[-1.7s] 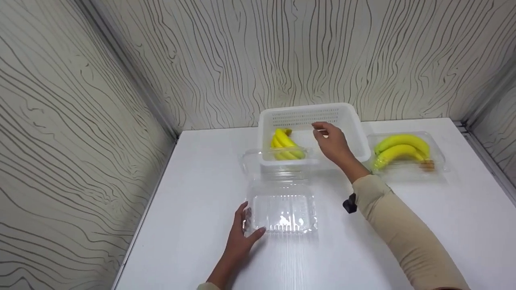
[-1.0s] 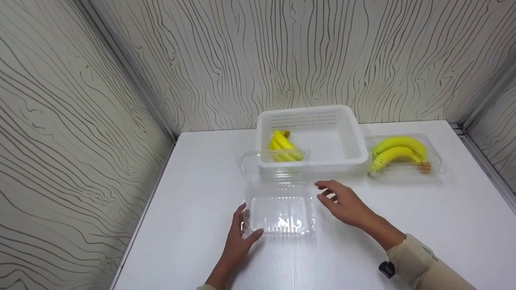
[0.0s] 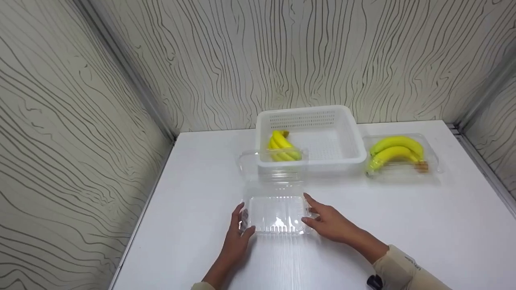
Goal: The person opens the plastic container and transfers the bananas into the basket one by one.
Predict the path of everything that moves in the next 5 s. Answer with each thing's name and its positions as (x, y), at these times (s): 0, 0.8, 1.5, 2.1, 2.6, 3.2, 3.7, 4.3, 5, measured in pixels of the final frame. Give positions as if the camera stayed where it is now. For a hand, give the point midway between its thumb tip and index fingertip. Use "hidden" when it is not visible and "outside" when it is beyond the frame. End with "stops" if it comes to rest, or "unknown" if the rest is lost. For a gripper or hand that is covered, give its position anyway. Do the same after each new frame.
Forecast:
clear plastic clamshell container: (275, 197) (257, 196) (239, 197) (227, 193) (221, 190) (216, 181) (215, 170) (217, 163) (218, 161)
left hand: (256, 221) (239, 222) (222, 223) (205, 220) (195, 215) (193, 209) (194, 202) (191, 191) (191, 185)
right hand: (309, 213) (293, 213) (274, 211) (258, 209) (250, 203) (242, 196) (241, 193) (239, 188) (240, 184)

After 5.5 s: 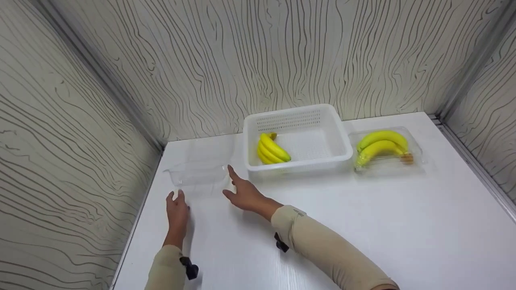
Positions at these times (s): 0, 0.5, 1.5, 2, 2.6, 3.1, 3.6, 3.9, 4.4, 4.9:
clear plastic clamshell container: (387, 150) (387, 150) (387, 150) (386, 150) (383, 151) (384, 152) (385, 156) (385, 157) stops
bunch of yellow bananas: (382, 143) (382, 143) (382, 143) (382, 143) (381, 143) (382, 145) (383, 148) (384, 149) stops
left hand: (182, 198) (218, 203) (298, 200) (325, 192) (345, 187) (365, 181) (368, 180) (369, 182) (367, 186) (370, 191)
right hand: (232, 185) (267, 199) (409, 158) (413, 147) (411, 146) (411, 148) (414, 151) (415, 152) (414, 154) (416, 156)

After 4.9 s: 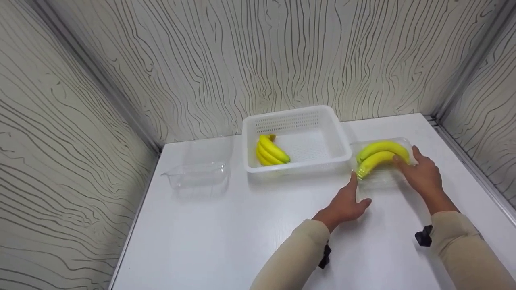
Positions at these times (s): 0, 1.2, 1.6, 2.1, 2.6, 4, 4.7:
clear plastic clamshell container: (385, 161) (385, 167) (385, 170) (386, 173) (384, 178) (372, 190) (361, 190)
bunch of yellow bananas: (383, 154) (383, 159) (383, 162) (384, 165) (383, 169) (372, 181) (361, 181)
left hand: (369, 192) (369, 198) (368, 202) (367, 206) unknown
right hand: (414, 157) (415, 163) (417, 166) (416, 170) (416, 175) (402, 188) (390, 189)

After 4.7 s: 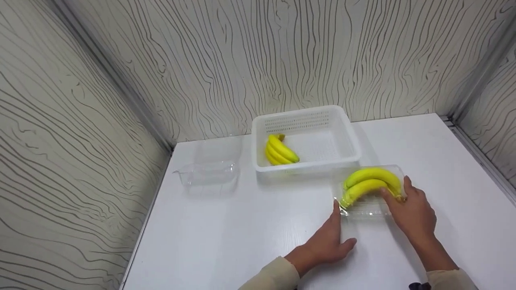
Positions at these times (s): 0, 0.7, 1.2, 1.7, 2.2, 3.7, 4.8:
clear plastic clamshell container: (372, 191) (361, 190) (358, 191) (355, 192) stops
bunch of yellow bananas: (372, 182) (361, 181) (358, 181) (355, 183) stops
left hand: (352, 225) (343, 225) (341, 225) (338, 225) (335, 214) (361, 202) unknown
right hand: (401, 190) (389, 188) (386, 189) (382, 191) (383, 194) (387, 208) (388, 208)

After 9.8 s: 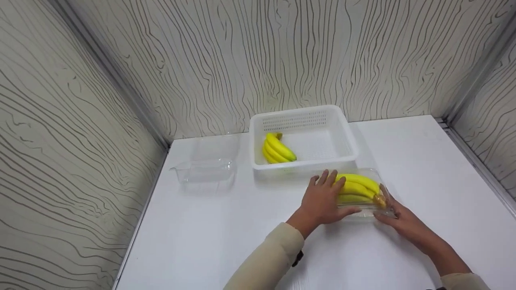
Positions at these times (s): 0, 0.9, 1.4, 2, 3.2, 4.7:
left hand: (358, 200) (348, 199) stops

